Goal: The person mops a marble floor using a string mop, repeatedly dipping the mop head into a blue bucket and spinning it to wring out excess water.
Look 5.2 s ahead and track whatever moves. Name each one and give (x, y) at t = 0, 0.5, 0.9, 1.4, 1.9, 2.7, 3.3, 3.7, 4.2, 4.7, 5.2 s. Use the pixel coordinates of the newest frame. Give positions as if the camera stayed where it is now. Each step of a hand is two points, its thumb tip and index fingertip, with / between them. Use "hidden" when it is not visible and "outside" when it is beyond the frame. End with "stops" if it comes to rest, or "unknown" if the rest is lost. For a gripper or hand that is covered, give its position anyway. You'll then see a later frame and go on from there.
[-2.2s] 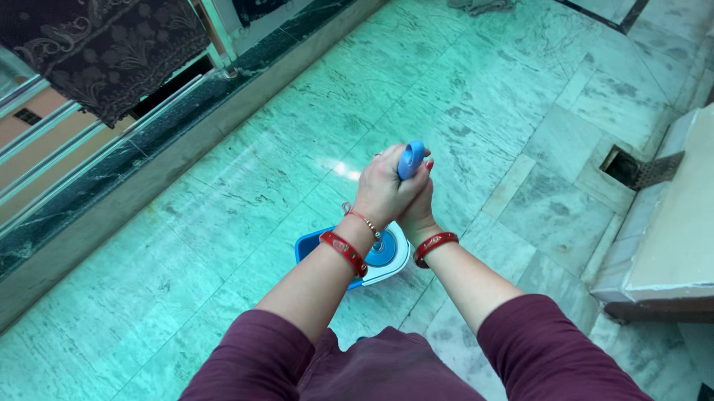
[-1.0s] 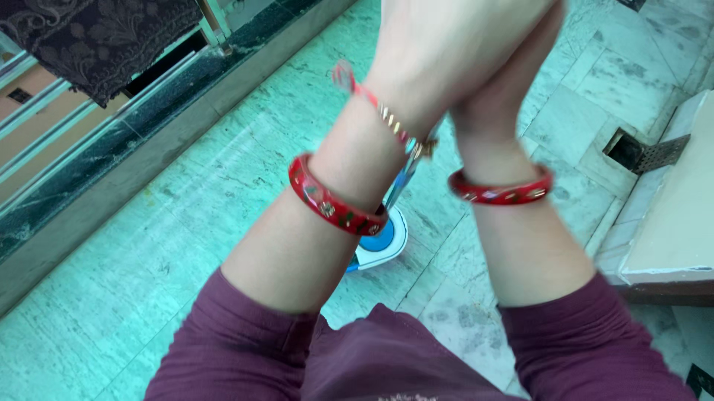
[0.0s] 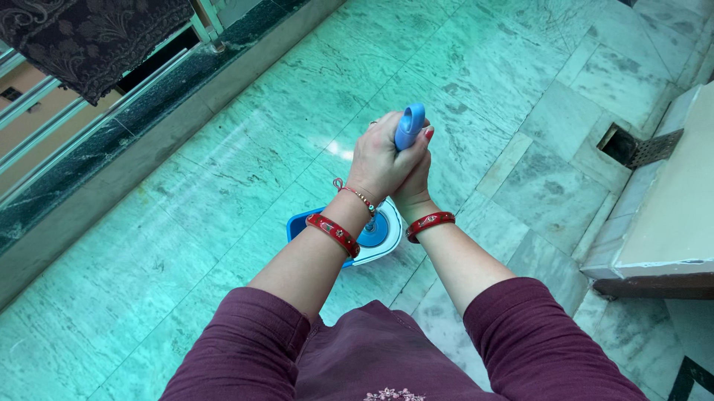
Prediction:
blue spin mop with steel handle: (376, 217) (378, 202) (345, 199) (200, 231) outside hidden hidden outside hidden hidden hidden
left hand: (426, 137)/(421, 126) (387, 189)/(374, 149) (362, 222)/(350, 190) (198, 218)/(194, 207) outside outside unknown
right hand: (418, 132)/(398, 136) (368, 183)/(374, 174) (296, 83)/(323, 93) (183, 143)/(171, 144) (120, 329)/(126, 327) unknown

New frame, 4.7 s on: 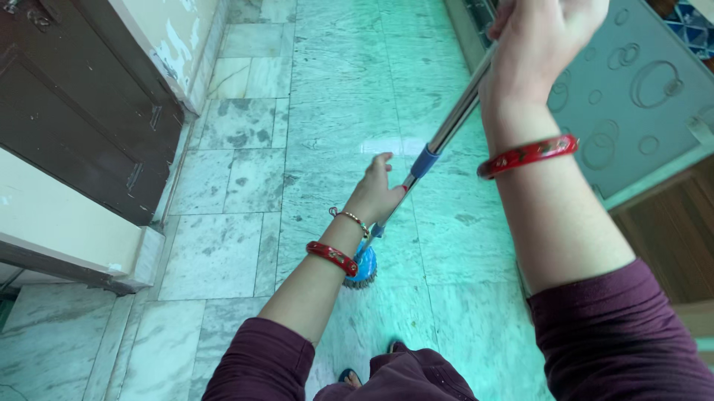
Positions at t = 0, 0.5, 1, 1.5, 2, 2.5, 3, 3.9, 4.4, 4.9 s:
blue spin mop with steel handle: (411, 180) (376, 187) (352, 173) (375, 154) (380, 129) (352, 84) (368, 72) (375, 94) (414, 143) (392, 152)
left hand: (404, 186)/(388, 154) (362, 183)/(365, 197) (352, 170)/(359, 176) (373, 146)/(387, 151) (375, 108)/(389, 113) (337, 31)/(344, 21) outside (376, 98)/(377, 99) (461, 132)/(469, 134) (424, 155)/(436, 163)

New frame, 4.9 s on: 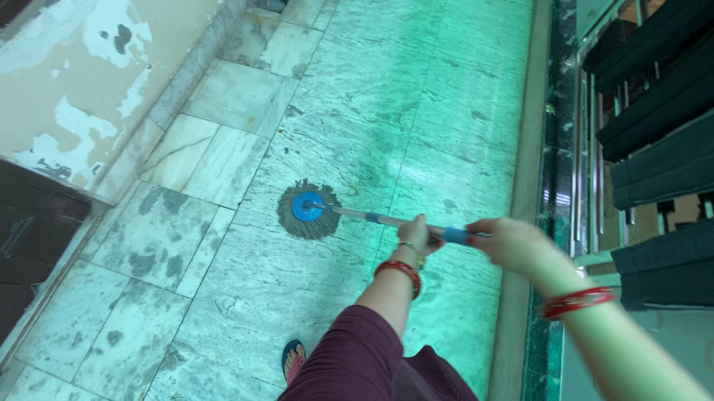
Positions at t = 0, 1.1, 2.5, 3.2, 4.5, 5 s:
blue spin mop with steel handle: (379, 219) (287, 183) (341, 212) (384, 246) (436, 261) (403, 204)
left hand: (422, 213)/(436, 225) (323, 196)/(324, 201) (347, 255)/(342, 258) (386, 279)/(383, 283) (435, 298)/(427, 305) (383, 224)/(376, 229)
right hand: (472, 240)/(471, 229) (327, 174)/(336, 184) (338, 243)/(334, 252) (380, 265)/(383, 279) (426, 285)/(428, 297) (384, 220)/(379, 226)

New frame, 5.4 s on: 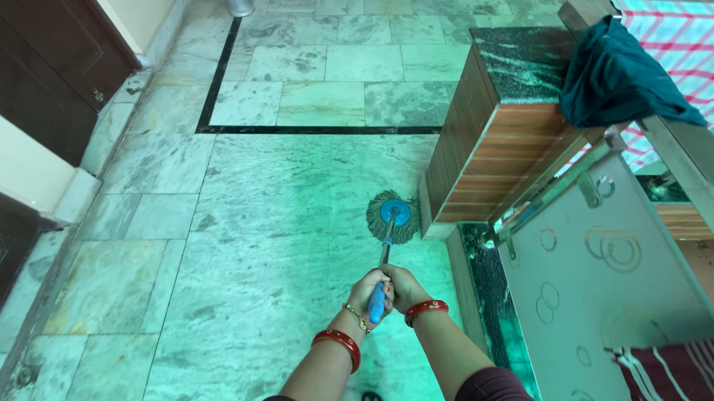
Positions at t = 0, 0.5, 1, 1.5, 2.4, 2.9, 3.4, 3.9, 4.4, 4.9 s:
blue spin mop with steel handle: (387, 242) (396, 169) (374, 145) (338, 149) (359, 227) (434, 266) (463, 283) (431, 269) (389, 266) (308, 292)
left hand: (386, 275)/(383, 280) (394, 188)/(396, 196) (370, 170)/(372, 172) (326, 180)/(324, 180) (370, 273)/(380, 277) (445, 332)/(458, 348) (486, 345)/(491, 349) (432, 328)/(442, 344) (380, 320)/(387, 331) (311, 356)/(318, 357)
right hand: (381, 266)/(382, 276) (392, 187)/(396, 194) (367, 171)/(365, 175) (328, 182)/(332, 183) (363, 260)/(362, 270) (433, 310)/(434, 311) (469, 322)/(468, 333) (425, 312)/(426, 310) (378, 304)/(391, 289) (308, 335)/(316, 315)

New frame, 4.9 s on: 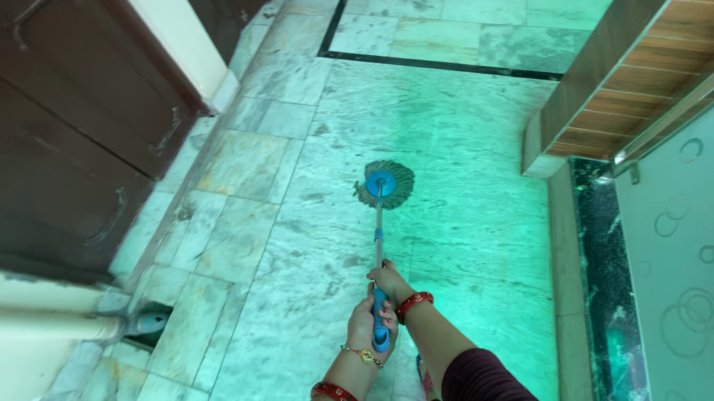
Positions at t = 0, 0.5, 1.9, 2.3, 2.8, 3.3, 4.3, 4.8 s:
blue spin mop with steel handle: (378, 234) (403, 235) (372, 216) (363, 225) (446, 219) (471, 213) (339, 150) (385, 155)
left hand: (370, 293)/(377, 296) (394, 289)/(401, 306) (365, 264)/(375, 270) (368, 270)/(375, 277) (439, 258)/(444, 270) (446, 248)/(449, 259) (333, 184)/(340, 189) (394, 197)/(386, 201)
right hand: (369, 275)/(378, 259) (392, 269)/(399, 266) (365, 249)/(375, 242) (364, 254)/(367, 250) (437, 244)/(438, 246) (452, 239)/(453, 243) (330, 179)/(336, 179) (380, 181)/(383, 184)

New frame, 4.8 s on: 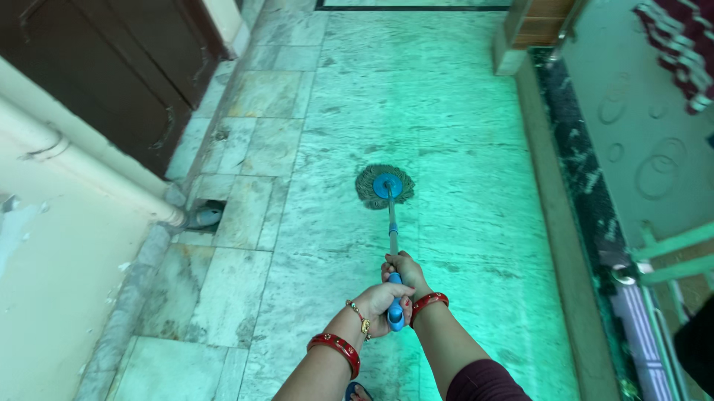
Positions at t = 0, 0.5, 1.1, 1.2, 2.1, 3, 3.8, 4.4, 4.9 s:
blue spin mop with steel handle: (393, 228) (485, 245) (461, 214) (436, 210) (399, 154) (485, 189) (355, 185) (435, 170) (473, 163)
left hand: (412, 290)/(402, 297) (490, 297)/(482, 309) (444, 243)/(443, 254) (423, 246)/(424, 255) (400, 188)/(402, 202) (470, 229)/(471, 239) (363, 236)/(375, 243) (427, 210)/(432, 218) (455, 184)/(456, 199)
right hand: (387, 255)/(392, 258) (469, 266)/(471, 269) (441, 236)/(446, 236) (420, 236)/(424, 235) (393, 183)/(397, 183) (469, 214)/(473, 216) (358, 221)/(368, 217) (425, 199)/(428, 198) (459, 187)/(458, 191)

